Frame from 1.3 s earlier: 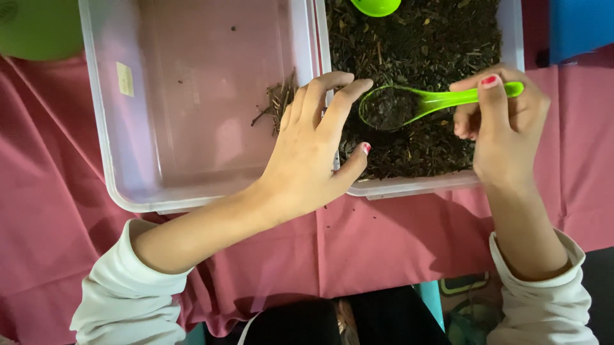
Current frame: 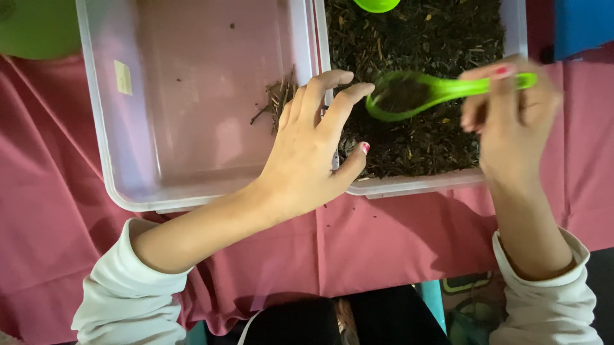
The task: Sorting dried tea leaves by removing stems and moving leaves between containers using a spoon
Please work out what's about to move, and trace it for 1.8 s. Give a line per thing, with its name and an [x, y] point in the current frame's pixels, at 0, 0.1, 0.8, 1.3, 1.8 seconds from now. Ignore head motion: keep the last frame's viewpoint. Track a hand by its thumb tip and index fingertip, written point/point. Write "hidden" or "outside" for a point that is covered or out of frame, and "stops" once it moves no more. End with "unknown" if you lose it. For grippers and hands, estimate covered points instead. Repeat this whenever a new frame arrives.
green plastic spoon: [446, 90] [442, 93] [434, 99] [418, 105] [389, 147]
left hand: [360, 143]/[368, 89] [360, 144]/[368, 89] [352, 146]/[368, 93] [328, 149]/[362, 80] [327, 201]/[374, 98]
right hand: [503, 62]/[466, 78] [491, 68]/[455, 85] [484, 69]/[453, 81] [430, 155]/[424, 144] [407, 186]/[395, 163]

